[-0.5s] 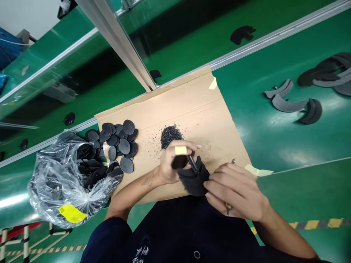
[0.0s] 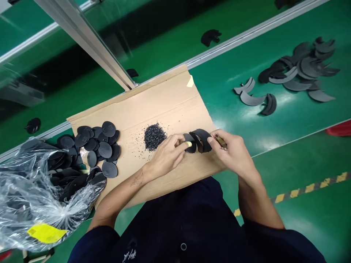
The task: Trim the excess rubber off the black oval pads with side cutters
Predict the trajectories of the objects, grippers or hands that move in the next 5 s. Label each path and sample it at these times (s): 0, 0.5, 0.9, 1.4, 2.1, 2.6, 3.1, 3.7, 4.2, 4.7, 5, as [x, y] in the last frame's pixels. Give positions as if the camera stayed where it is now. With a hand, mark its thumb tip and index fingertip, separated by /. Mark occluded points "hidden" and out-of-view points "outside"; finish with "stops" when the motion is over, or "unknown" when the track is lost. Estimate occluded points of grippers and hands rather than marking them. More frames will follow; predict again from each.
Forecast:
yellow-handled side cutters: [220, 142] [241, 145] [212, 146] [215, 144] [210, 142] [207, 145] [226, 145] [219, 144] [211, 146] [199, 141] [196, 145]
black oval pad: [189, 143] [195, 150] [195, 153] [197, 151] [199, 152] [186, 155] [187, 159] stops
small dark crescent piece: [198, 141] [200, 141] [199, 137] hidden hidden [185, 158] stops
large dark crescent piece: [205, 138] [205, 136] hidden hidden hidden hidden [204, 146] [197, 136] hidden hidden hidden
left hand: [183, 148]/[189, 145] [191, 148]/[193, 147] [190, 150]/[192, 149] [192, 149]/[195, 147] [195, 149]/[197, 146] [177, 157]/[185, 159] [198, 144]/[204, 138] [190, 149]/[194, 150] [190, 147]/[191, 150] [190, 148]/[190, 150] [188, 152]/[191, 154]
right hand: [209, 136]/[211, 143] [237, 121]/[230, 128] [229, 118]/[213, 135] [227, 124]/[212, 140] [220, 132]/[211, 145] [223, 126]/[210, 139] [263, 116]/[240, 134] [247, 119]/[223, 133] [217, 127]/[207, 142] [206, 130]/[202, 145] [204, 131]/[199, 144]

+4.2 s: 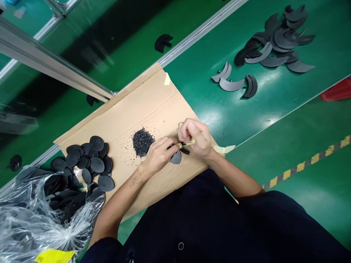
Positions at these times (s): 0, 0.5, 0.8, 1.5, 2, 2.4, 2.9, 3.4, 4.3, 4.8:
yellow-handled side cutters: [189, 142] [180, 143] [182, 145] [210, 134] [207, 142] [202, 139] [200, 140] [198, 139] [223, 144] hidden
large dark crescent piece: hidden hidden hidden [185, 135] [189, 135] [186, 139] [186, 139] [176, 130] [182, 129] [187, 128]
small black plastic stem: hidden hidden hidden [185, 144] [189, 143] [193, 141] [191, 139] [193, 131] [196, 118] hidden
left hand: [177, 145]/[179, 147] [177, 146]/[178, 148] [175, 150]/[179, 151] [173, 141]/[178, 143] [188, 138]/[187, 135] [186, 138]/[190, 132] [185, 138]/[189, 132] [178, 130]/[180, 119] [200, 118]/[197, 123] unknown
right hand: [188, 122]/[187, 138] [180, 127]/[183, 141] [179, 128]/[181, 141] [230, 104]/[217, 125] [233, 120]/[216, 136] [222, 122]/[208, 135] [214, 120]/[202, 135] [213, 118]/[203, 132] [266, 118]/[248, 129] unknown

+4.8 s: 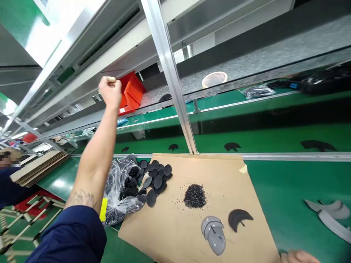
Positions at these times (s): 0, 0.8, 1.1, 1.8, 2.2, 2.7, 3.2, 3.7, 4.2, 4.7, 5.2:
black oval pad: [216, 240] [216, 240] [216, 240] [216, 240] [207, 235] [194, 181] [191, 181] [187, 181] [185, 190] stops
small dark crescent piece: [209, 223] [211, 232] [210, 224] hidden hidden hidden hidden hidden hidden hidden hidden
large dark crescent piece: [240, 218] [232, 222] [233, 222] [317, 230] hidden hidden hidden hidden hidden hidden hidden
black finned crescent assembly with stem: [173, 147] [173, 147] [173, 147] [173, 147] [173, 147] [173, 147] [167, 142] [182, 180] [179, 183] [179, 184] [182, 187]
left hand: [125, 77]/[124, 78] [206, 241]/[214, 229] [204, 230]/[206, 228] [246, 230]/[245, 233] [206, 227]/[210, 230] [181, 159]/[182, 160] [166, 144]/[167, 141] [181, 178]/[187, 183] [179, 184]/[185, 186] [178, 180]/[183, 182] [182, 189]/[187, 190]

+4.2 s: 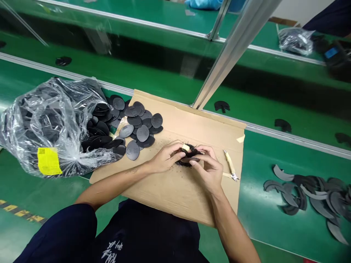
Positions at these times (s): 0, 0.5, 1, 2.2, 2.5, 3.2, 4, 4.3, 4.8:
black oval pad: [192, 159] [195, 161] [190, 160] [183, 161] [184, 162] [185, 169] [184, 163] stops
black finned crescent assembly with stem: [188, 152] [182, 150] [188, 156] [182, 159] [183, 162] [183, 169] [182, 163] stops
left hand: [187, 153]/[190, 152] [183, 145]/[185, 143] [186, 155]/[189, 154] [189, 165]/[192, 155] [189, 168]/[194, 156] [189, 173]/[194, 162] [187, 166]/[192, 158] stops
right hand: [190, 159]/[191, 158] [199, 162]/[195, 161] [193, 161]/[197, 152] [189, 162]/[190, 162] [187, 163]/[187, 160] [193, 170]/[184, 170] [186, 167]/[182, 162] stops

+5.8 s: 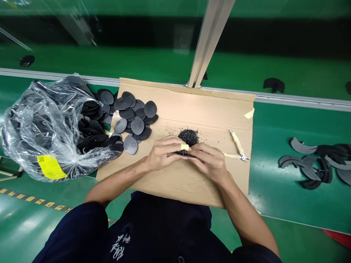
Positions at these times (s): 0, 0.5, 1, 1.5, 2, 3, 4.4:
yellow-handled side cutters: [238, 150] [238, 150] [233, 155] [233, 159] [190, 139] [203, 165] [206, 158]
black oval pad: [184, 153] [171, 139] [174, 146] [165, 155] [160, 144] [183, 169] [188, 159]
black finned crescent assembly with stem: [184, 152] [181, 141] [182, 148] [174, 153] [168, 144] [185, 163] [190, 157]
left hand: [188, 155]/[193, 149] [176, 130]/[182, 128] [178, 133]/[179, 129] [180, 140]/[181, 130] [179, 140]/[182, 133] [186, 157]/[180, 147] [190, 158]/[191, 154]
right hand: [188, 155]/[183, 151] [226, 155]/[235, 143] [242, 144]/[242, 137] [228, 154]/[239, 146] [194, 137]/[192, 131] [194, 156]/[191, 147] [201, 156]/[195, 147]

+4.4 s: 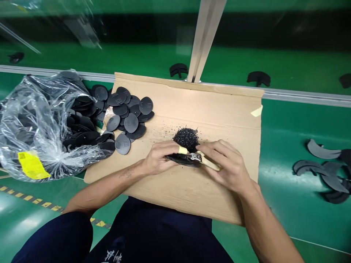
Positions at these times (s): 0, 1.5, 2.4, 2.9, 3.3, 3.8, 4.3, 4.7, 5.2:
yellow-handled side cutters: [204, 159] [201, 163] [228, 156] [232, 152] [236, 155] stops
black oval pad: [182, 160] [183, 165] [119, 58] [105, 58] stops
black finned crescent assembly with stem: [185, 158] [186, 163] [122, 57] [107, 58] stops
black finned crescent assembly with stem: [179, 70] [179, 70] [179, 70] [179, 70] [172, 74] [205, 149] [201, 149] [197, 151] [193, 152]
black oval pad: [146, 106] [146, 106] [146, 106] [146, 106] [146, 106] [148, 102] [190, 148] [189, 153] [189, 154]
left hand: [186, 159]/[188, 154] [188, 165]/[188, 158] [123, 64]/[119, 62] [157, 62]/[163, 63] [174, 72]/[178, 74] [152, 106]/[149, 96] [185, 140]/[188, 130] [186, 146]/[192, 136] [188, 151]/[194, 136]
right hand: [200, 158]/[193, 147] [202, 156]/[195, 153] [224, 156]/[221, 145] [227, 150]/[218, 143] [226, 147]/[229, 126] [197, 144]/[195, 140] [195, 152]/[194, 147] [191, 149]/[194, 154] [192, 152]/[192, 157]

